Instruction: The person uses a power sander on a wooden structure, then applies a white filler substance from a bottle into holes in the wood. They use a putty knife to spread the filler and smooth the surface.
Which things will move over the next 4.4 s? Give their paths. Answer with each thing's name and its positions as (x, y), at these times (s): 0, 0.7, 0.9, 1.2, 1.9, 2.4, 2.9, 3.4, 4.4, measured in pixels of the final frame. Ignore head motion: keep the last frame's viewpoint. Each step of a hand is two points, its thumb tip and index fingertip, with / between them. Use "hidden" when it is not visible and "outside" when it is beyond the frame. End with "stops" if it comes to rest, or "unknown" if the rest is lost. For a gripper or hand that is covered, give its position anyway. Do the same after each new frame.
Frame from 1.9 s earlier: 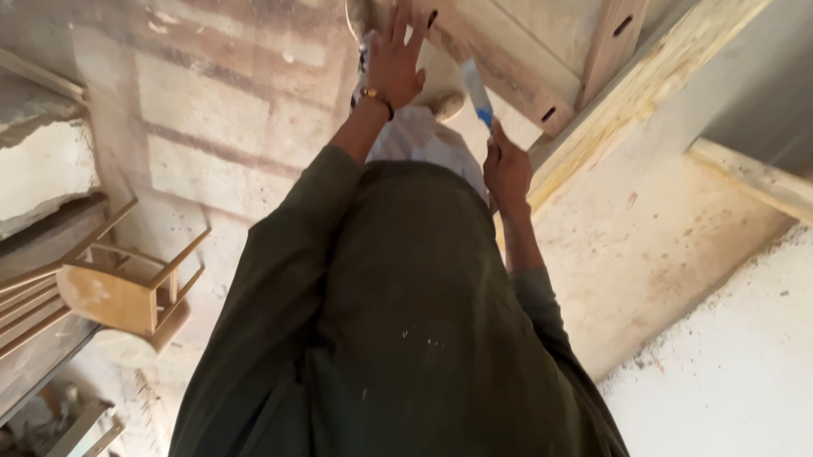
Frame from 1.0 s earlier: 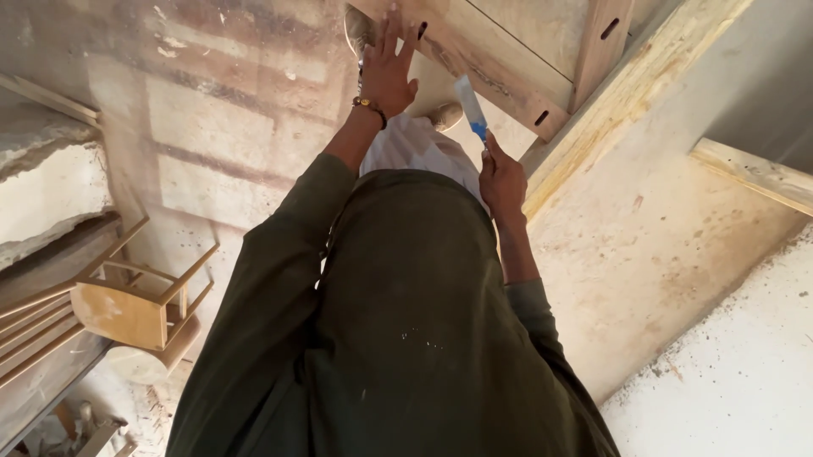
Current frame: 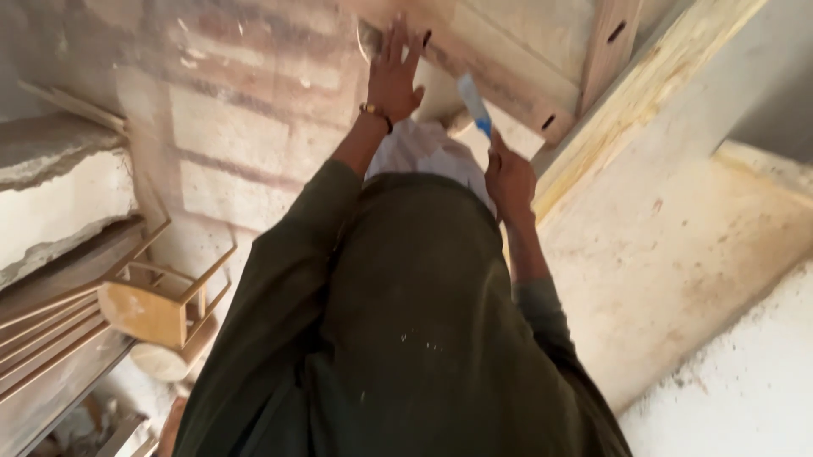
putty knife with blue handle: (480, 118) (482, 110) (483, 117) (478, 104) (474, 114) (467, 100) (474, 108) stops
right hand: (492, 149)/(492, 124) (494, 146)/(494, 121) (494, 148)/(494, 123) (490, 138)/(490, 113) (486, 141)/(486, 118) (481, 133)/(482, 109) (485, 142)/(487, 117) stops

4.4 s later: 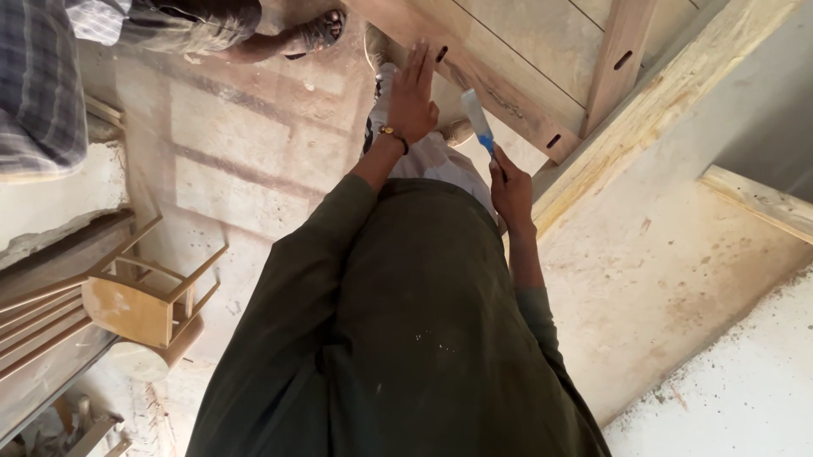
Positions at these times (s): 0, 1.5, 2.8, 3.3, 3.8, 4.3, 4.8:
putty knife with blue handle: (484, 133) (468, 112) (472, 138) (481, 138) (491, 137) (493, 138) (481, 119)
left hand: (428, 101)/(428, 47) (432, 116)/(447, 66) (435, 94)/(433, 67) (467, 104)/(462, 93) (485, 107)/(481, 100) (484, 109)/(481, 103) (474, 92)/(471, 99)
right hand: (492, 159)/(495, 139) (468, 127)/(466, 142) (474, 158)/(469, 148) (482, 157)/(479, 154) (492, 152)/(488, 163) (494, 147)/(498, 162) (487, 130)/(491, 143)

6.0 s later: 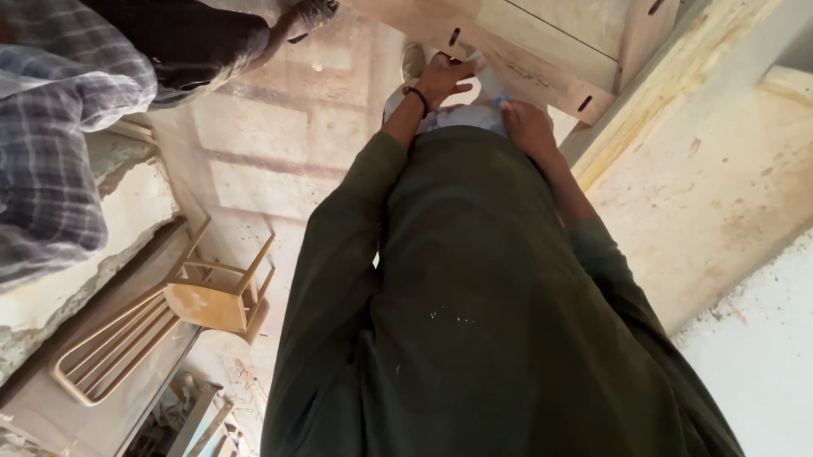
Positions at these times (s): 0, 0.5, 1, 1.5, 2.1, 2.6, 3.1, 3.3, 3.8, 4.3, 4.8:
putty knife with blue handle: (495, 93) (514, 110) (513, 104) (477, 78) (479, 73) (494, 80) (540, 129) (536, 128) (486, 83) (509, 91) (508, 87)
left hand: (477, 58)/(473, 54) (502, 82)/(496, 77) (499, 77)/(493, 71) (483, 71)/(487, 68) (448, 60)/(450, 49) (461, 37)/(458, 48) (476, 80)/(472, 51) (472, 104)/(466, 75) (472, 80)/(447, 29) (451, 69)/(434, 25) (446, 71)/(435, 25)
right hand: (502, 102)/(508, 115) (518, 119)/(524, 136) (517, 114)/(521, 134) (490, 93)/(494, 104) (490, 86)/(495, 99) (504, 93)/(509, 106) (543, 141)/(541, 159) (531, 140)/(538, 155) (492, 114)/(498, 68) (520, 116)/(515, 86) (518, 113)/(502, 88)

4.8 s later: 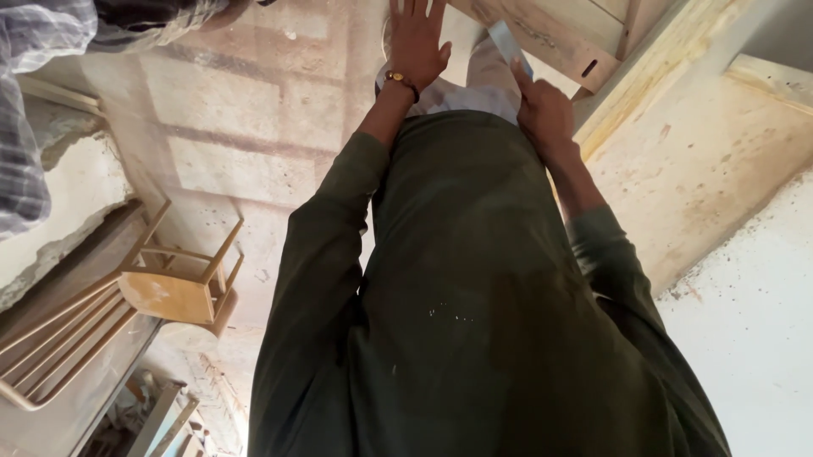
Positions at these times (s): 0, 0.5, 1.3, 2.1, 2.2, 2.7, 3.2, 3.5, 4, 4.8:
putty knife with blue handle: (517, 60) (522, 69) (511, 62) (512, 62) (514, 70) (511, 56) (503, 46) (490, 39) (480, 29) (545, 83)
left hand: (451, 42)/outside (445, 44)/outside (445, 48)/outside (443, 48)/outside (442, 49)/outside (442, 51)/outside (440, 51)/outside (437, 52)/outside (437, 49)/outside (454, 80)/(494, 45)
right hand: (526, 88)/(512, 60) (529, 94)/(514, 64) (522, 91)/(505, 62) (519, 93)/(506, 64) (520, 95)/(508, 68) (515, 90)/(504, 59) (511, 82)/(496, 51) (501, 72)/(485, 42) (488, 60)/(477, 29) (533, 109)/(549, 80)

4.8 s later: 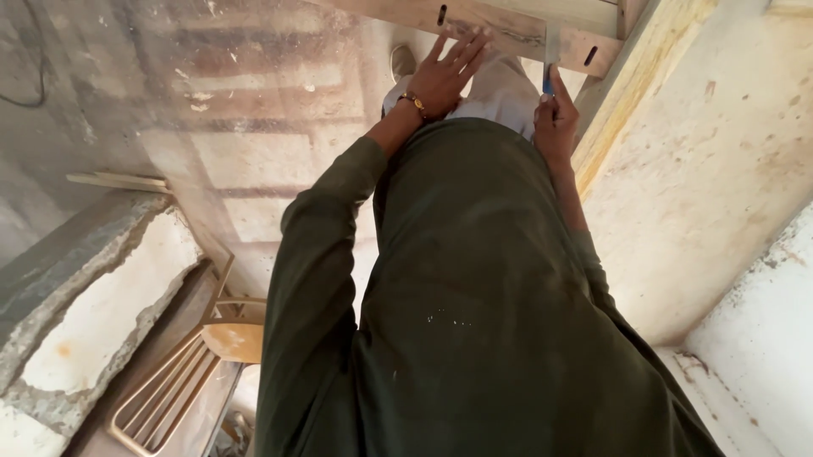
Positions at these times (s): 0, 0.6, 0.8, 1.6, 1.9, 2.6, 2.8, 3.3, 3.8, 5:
putty knife with blue handle: (550, 71) (563, 81) (566, 83) (571, 92) (576, 101) (567, 94) (543, 93) (507, 53) (501, 55) (483, 50)
left hand: (459, 90)/(490, 48) (447, 72)/(459, 23) (489, 81)/(524, 59) (506, 82)/(539, 62) (412, 77)/(426, 30) (468, 104)/(485, 75) (459, 106)/(467, 101) (429, 109)/(431, 97) (410, 114)/(408, 102) (389, 119)/(384, 113)
right hand: (544, 99)/(553, 68) (556, 108)/(566, 77) (559, 110)/(568, 80) (564, 116)/(575, 86) (569, 126)/(578, 97) (565, 120)/(573, 90) (551, 119)/(550, 90) (523, 83)/(506, 58) (518, 81)/(500, 60) (494, 74)/(475, 50)

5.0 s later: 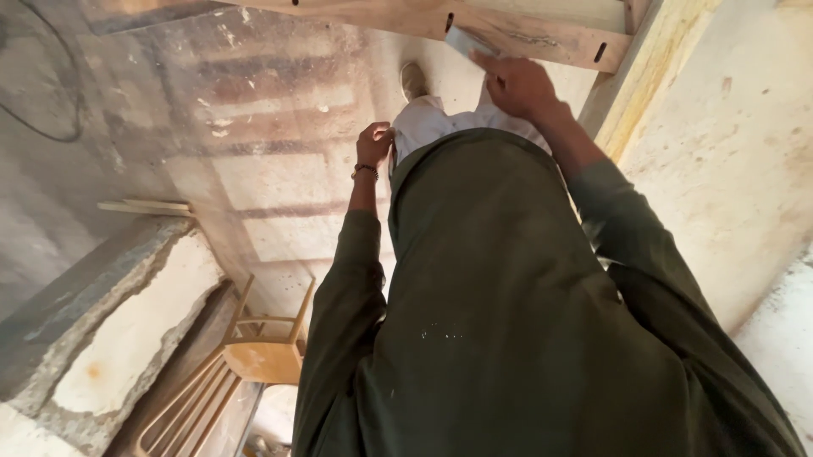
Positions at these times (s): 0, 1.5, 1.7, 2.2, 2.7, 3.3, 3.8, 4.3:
putty knife with blue handle: (479, 52) (510, 92) (527, 101) (583, 85) (591, 75) hidden hidden hidden
metal-handled hammer: hidden hidden hidden hidden hidden (581, 114) (568, 91) (515, 80)
right hand: (491, 75)/(471, 52) (505, 102)/(516, 103) (517, 108)/(525, 114) (580, 91)/(566, 99) (582, 90)/(611, 57) (585, 90)/(593, 62) (579, 66)/(579, 53) (538, 54)/(528, 52)

